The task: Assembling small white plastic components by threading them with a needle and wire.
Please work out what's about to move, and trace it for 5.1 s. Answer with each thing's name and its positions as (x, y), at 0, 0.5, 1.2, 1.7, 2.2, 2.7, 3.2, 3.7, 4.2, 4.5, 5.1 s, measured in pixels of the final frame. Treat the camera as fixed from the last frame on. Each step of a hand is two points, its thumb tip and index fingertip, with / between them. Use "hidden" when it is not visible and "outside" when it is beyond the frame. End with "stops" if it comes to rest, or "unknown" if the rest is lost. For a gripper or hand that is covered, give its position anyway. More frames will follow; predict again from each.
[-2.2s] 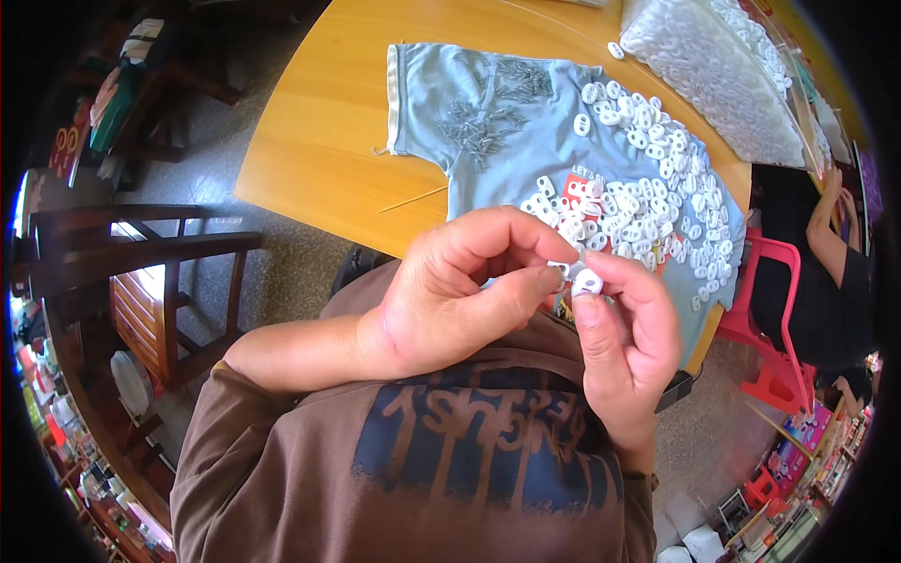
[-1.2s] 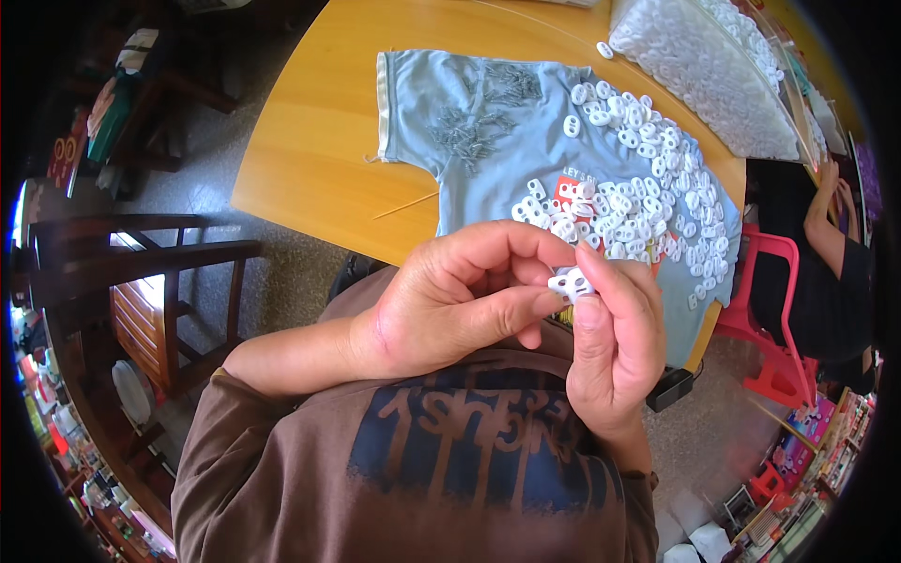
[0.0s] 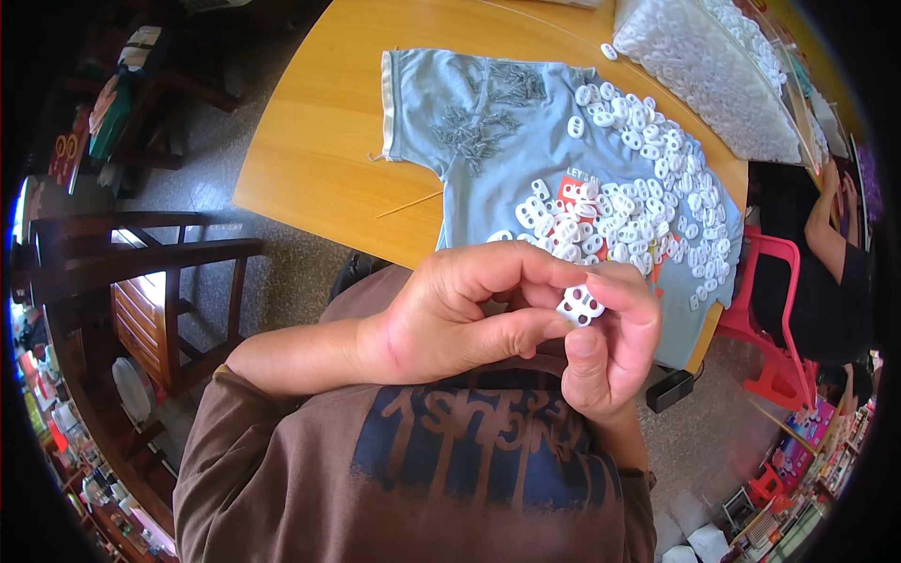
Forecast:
white oval cord-lock shell: (584, 303) (583, 316) (582, 322) (557, 301) (193, 190) hidden hidden hidden hidden hidden hidden
left hand: (553, 326)/(577, 277) (558, 343)/(572, 300) (562, 342)/(571, 311) (538, 321)/(558, 288) (191, 196)/(192, 186) (221, 204)/(221, 202) (498, 136)/(517, 121) (680, 311)/(683, 305) (676, 299)/(686, 297) (616, 203)/(631, 201) (450, 215)/(470, 195)
right hand: (582, 344)/(593, 274) (589, 355)/(588, 289) (594, 355)/(594, 299) (559, 326)/(574, 296) (561, 299)/(563, 275) (489, 303)/(481, 291) (495, 327)/(501, 323) (513, 344)/(513, 332) (525, 326)/(526, 317) (530, 322)/(530, 314) (560, 300)/(561, 289)

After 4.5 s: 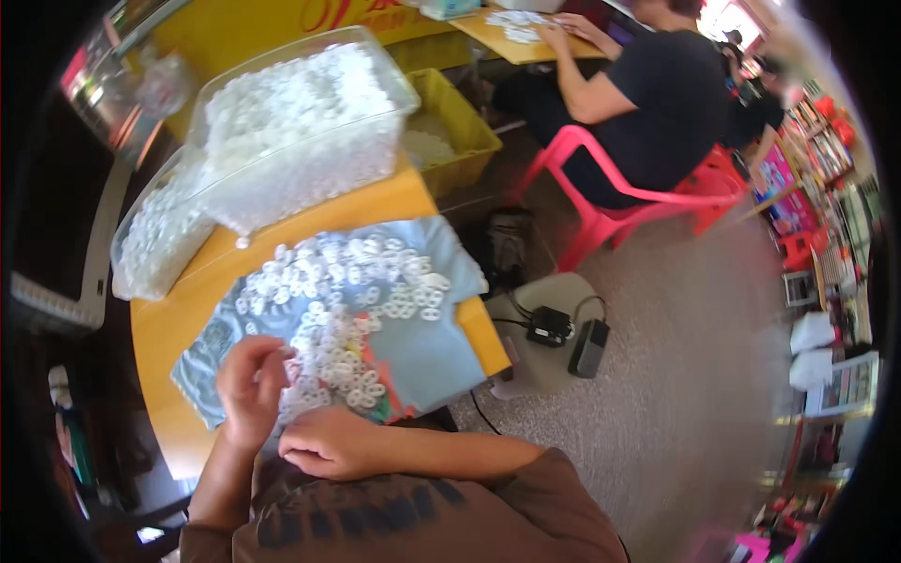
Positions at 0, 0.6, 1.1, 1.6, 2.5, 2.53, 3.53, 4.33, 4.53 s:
white two-hole cord-lock insert: hidden (244, 419) (248, 422) (238, 414) (222, 399) (221, 402) hidden hidden (196, 390)
left hand: (280, 356)/(283, 348) (243, 423)/(234, 411) (244, 426)/(239, 414) (243, 429)/(234, 419) (220, 408)/(215, 391) (221, 409)/(214, 392) (220, 407)/(204, 386) (218, 404)/(208, 383) (196, 400)/(190, 381)
right hand: (295, 457)/(295, 452) (291, 437)/(277, 435) (254, 375)/(245, 368) (242, 352)/(241, 344) (236, 354)/(236, 346) (234, 353)/(235, 346) (210, 322)/(205, 316) stops

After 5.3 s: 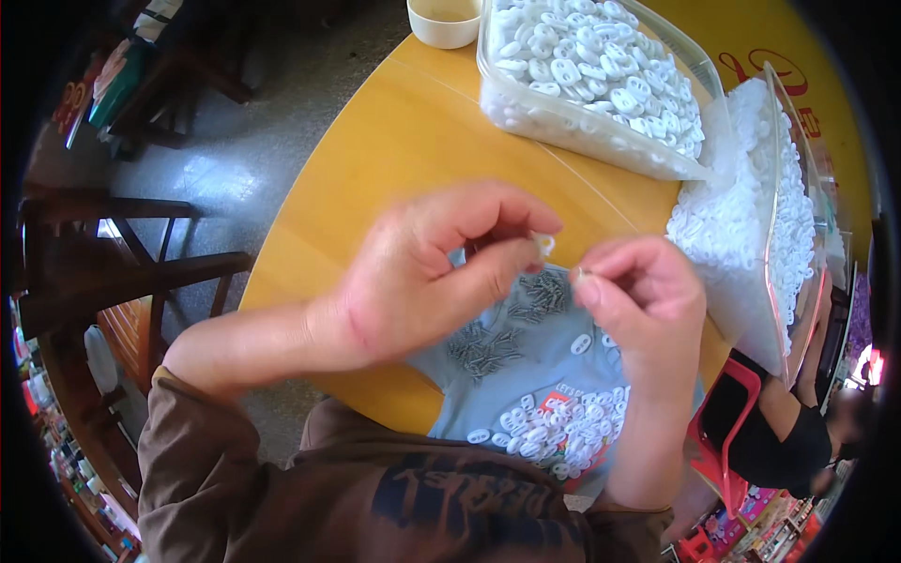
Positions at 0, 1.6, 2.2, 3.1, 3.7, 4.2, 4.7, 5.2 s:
white two-hole cord-lock insert: (543, 245) (564, 304) (560, 302) (532, 240) (538, 260) (568, 326) (564, 317) (564, 317)
small metal spring: (579, 272) (568, 313) (564, 312) (546, 247) (553, 269) (581, 337) (579, 328) (576, 325)
white oval cord-lock shell: (580, 343) (580, 343) (580, 343) (580, 343) (594, 339) (610, 333) (601, 334) (593, 328)
left hand: (523, 257)/(543, 232) (543, 314)/(567, 288) (536, 315)/(562, 291) (525, 250)/(534, 223) (530, 268)/(540, 241) (552, 334)/(578, 311) (552, 326)/(569, 306) (552, 325)/(569, 303)
right hand: (580, 286)/(595, 270) (575, 320)/(591, 309) (572, 319)/(595, 302) (614, 334)/(620, 314) (590, 354)/(597, 341) (629, 334)/(607, 304) (612, 340)/(606, 308) (595, 337)/(602, 305)

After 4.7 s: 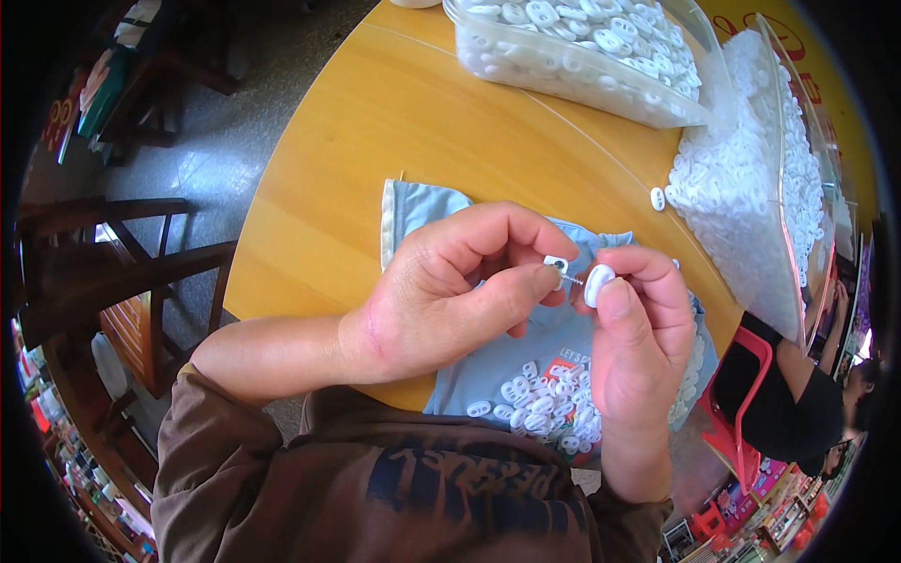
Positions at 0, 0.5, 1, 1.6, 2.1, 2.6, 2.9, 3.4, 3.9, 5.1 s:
white two-hole cord-lock insert: (555, 269) (555, 269) (565, 277) (569, 295) (568, 306) hidden hidden hidden hidden hidden
white oval cord-lock shell: (598, 286) (589, 279) (582, 273) (585, 291) (577, 304) (568, 297) (565, 311) (168, 216) (279, 216) hidden
left hand: (542, 279)/(561, 256) (542, 278)/(561, 253) (547, 294)/(575, 246) (539, 323)/(583, 253) (541, 334)/(572, 285) (543, 320)/(564, 284) (533, 329)/(561, 281) (164, 227)/(164, 209) (273, 218)/(277, 212) (347, 249)/(354, 242)
right hand: (611, 292)/(603, 257) (592, 290)/(598, 254) (582, 291)/(598, 234) (569, 313)/(598, 238) (570, 325)/(592, 258) (569, 308)/(579, 254) (555, 329)/(579, 267) (588, 319)/(587, 293) (596, 314)/(595, 291) (565, 347)/(566, 319)

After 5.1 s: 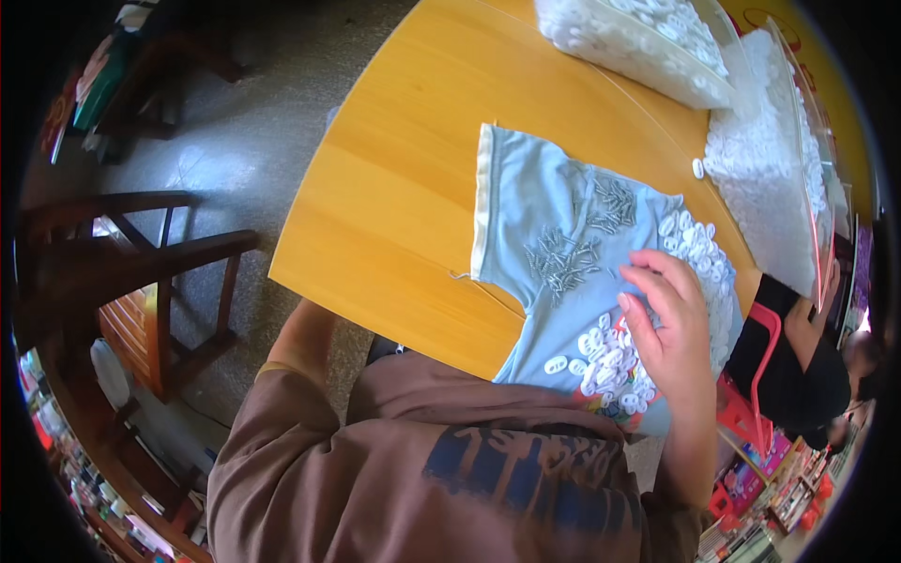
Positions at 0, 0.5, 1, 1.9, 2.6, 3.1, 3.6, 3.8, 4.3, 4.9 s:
white two-hole cord-lock insert: hidden hidden hidden (680, 316) (673, 323) (663, 324) (661, 328) (660, 325) (672, 313) (664, 331)
left hand: (376, 230)/(382, 224) (290, 240)/(300, 234) (233, 168)/(234, 146) (617, 279)/(627, 273) (635, 325)/(650, 310) (628, 325)/(645, 309) (627, 327)/(653, 319) (627, 325)/(653, 316) (644, 338)/(649, 314) (639, 338)/(641, 328)
right hand: (635, 298)/(635, 271) (642, 316)/(648, 291) (608, 333)/(609, 316) (684, 324)/(689, 295) (677, 334)/(684, 304) (665, 332)/(674, 305) (659, 329)/(677, 320) (659, 330)/(674, 319) (686, 321)/(690, 298) (687, 324)/(675, 299)

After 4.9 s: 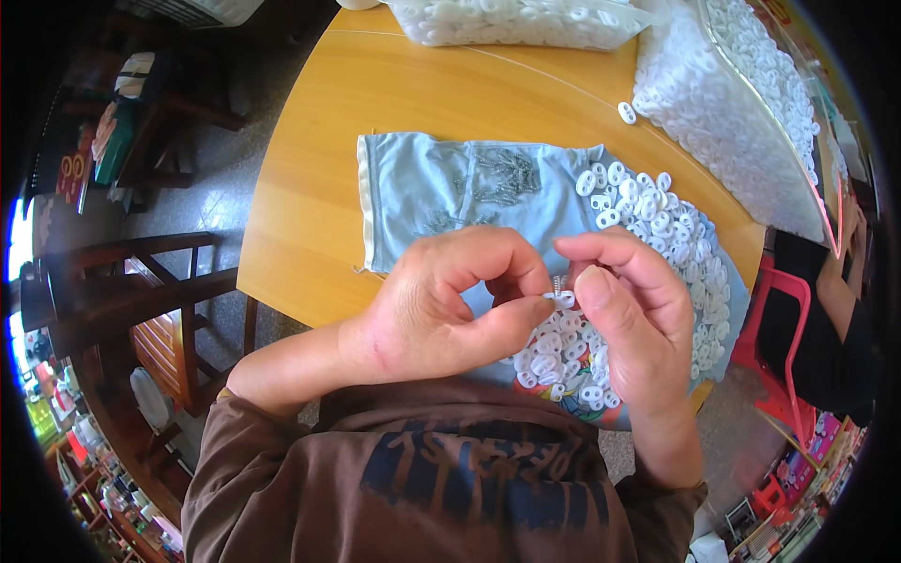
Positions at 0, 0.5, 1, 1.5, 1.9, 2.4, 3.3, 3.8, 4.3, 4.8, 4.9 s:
white two-hole cord-lock insert: (560, 298) (557, 279) (557, 308) (556, 274) (559, 273) (538, 265) (499, 216) (544, 246) stops
small metal spring: (558, 284) (562, 271) (565, 305) (573, 287) (569, 284) (549, 273) (518, 220) (566, 253) (565, 257) stops
white oval cord-lock shell: hidden hidden hidden hidden hidden hidden (603, 206) (585, 265) (592, 261) (581, 259) (578, 257)
left hand: (534, 311)/(528, 298) (531, 298)/(530, 277) (549, 281)/(554, 310) (545, 274)/(544, 277) (545, 280)/(542, 275) (529, 275)/(524, 270) (492, 222)/(492, 205) (533, 255)/(532, 230) (538, 263)/(538, 234) stops
right hand: (583, 285)/(567, 258) (577, 288)/(571, 275) (576, 309)/(576, 293) (577, 317)/(589, 284) (579, 289)/(584, 275) (571, 267)/(570, 258) (599, 223)/(615, 207) (595, 284)/(586, 248) (599, 277)/(587, 233) (582, 275)/(576, 228) (582, 274)/(584, 230)

